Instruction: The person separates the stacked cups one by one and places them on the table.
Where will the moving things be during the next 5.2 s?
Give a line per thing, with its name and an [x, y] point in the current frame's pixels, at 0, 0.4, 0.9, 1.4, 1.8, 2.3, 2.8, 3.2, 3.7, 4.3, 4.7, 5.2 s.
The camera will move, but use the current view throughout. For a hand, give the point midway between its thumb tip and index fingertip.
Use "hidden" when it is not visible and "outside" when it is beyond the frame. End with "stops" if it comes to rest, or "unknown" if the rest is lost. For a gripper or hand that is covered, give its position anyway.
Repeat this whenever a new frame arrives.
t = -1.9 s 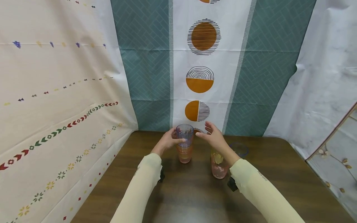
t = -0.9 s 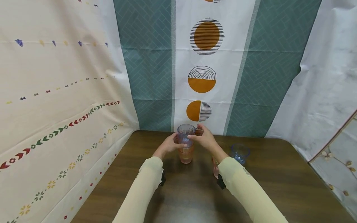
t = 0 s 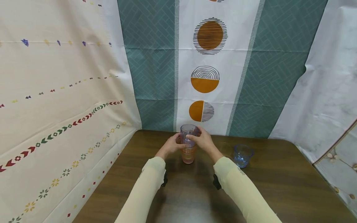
blue translucent cup: [189, 135] [189, 134] [191, 127] [198, 128] [213, 129] [230, 133] [240, 140] [246, 144] [247, 151] [247, 163] [247, 168] [246, 172]
right hand: [189, 131] [189, 130] [194, 123] [201, 122] [217, 124] [237, 129] [246, 136] [252, 141] [253, 147] [252, 159] [251, 164] [249, 169]

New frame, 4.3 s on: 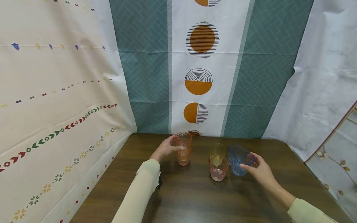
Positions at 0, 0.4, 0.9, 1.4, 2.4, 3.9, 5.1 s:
blue translucent cup: [240, 163] [240, 168] [239, 172] stops
pink translucent cup: [184, 144] [184, 144] [184, 144] [184, 144] [184, 144] [184, 142] [186, 136]
right hand: [246, 159] [245, 164] [243, 168] [244, 169] [216, 139] [184, 139] [188, 131]

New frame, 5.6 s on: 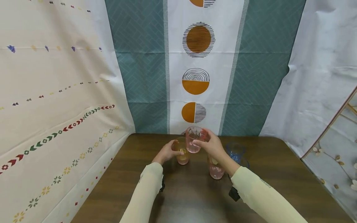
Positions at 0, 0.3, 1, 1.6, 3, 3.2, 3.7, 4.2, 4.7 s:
pink translucent cup: [194, 139] [198, 146] [213, 164] [220, 178] [218, 187] [218, 188] [214, 183] stops
right hand: [197, 134] [202, 141] [216, 160] [224, 174] [222, 183] [223, 183] [223, 165] [204, 135] [194, 124]

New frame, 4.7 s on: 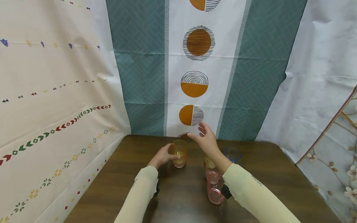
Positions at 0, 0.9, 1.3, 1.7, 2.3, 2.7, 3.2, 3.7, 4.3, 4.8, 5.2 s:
yellow translucent cup: [179, 152] [179, 152] [179, 152] [179, 151] [180, 151] [182, 145] [185, 138] [200, 135] [225, 143] [236, 155] [240, 159]
right hand: [193, 127] [183, 136] [181, 143] [179, 146] [181, 146] [182, 140] [185, 132] [202, 128] [229, 137] [242, 149] [246, 154]

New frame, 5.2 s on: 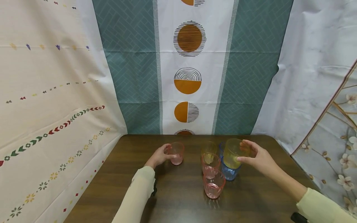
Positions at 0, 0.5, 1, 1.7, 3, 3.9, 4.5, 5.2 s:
yellow translucent cup: [234, 154] [235, 160] [236, 166] [237, 177] [235, 187] stops
pink translucent cup: [176, 154] [176, 154] [176, 154] [176, 154] [177, 154] [182, 147] [188, 154] [190, 163]
right hand: [239, 149] [240, 154] [241, 161] [241, 171] [238, 181] stops

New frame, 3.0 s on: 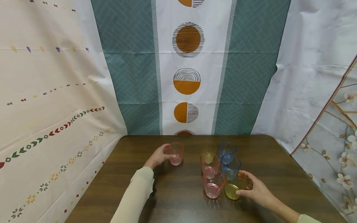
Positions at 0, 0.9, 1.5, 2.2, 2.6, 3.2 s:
pink translucent cup: [176, 154] [180, 146] [187, 153] [189, 162] [190, 164] [191, 166]
left hand: [171, 151] [175, 143] [181, 149] [184, 159] [185, 161] [186, 162]

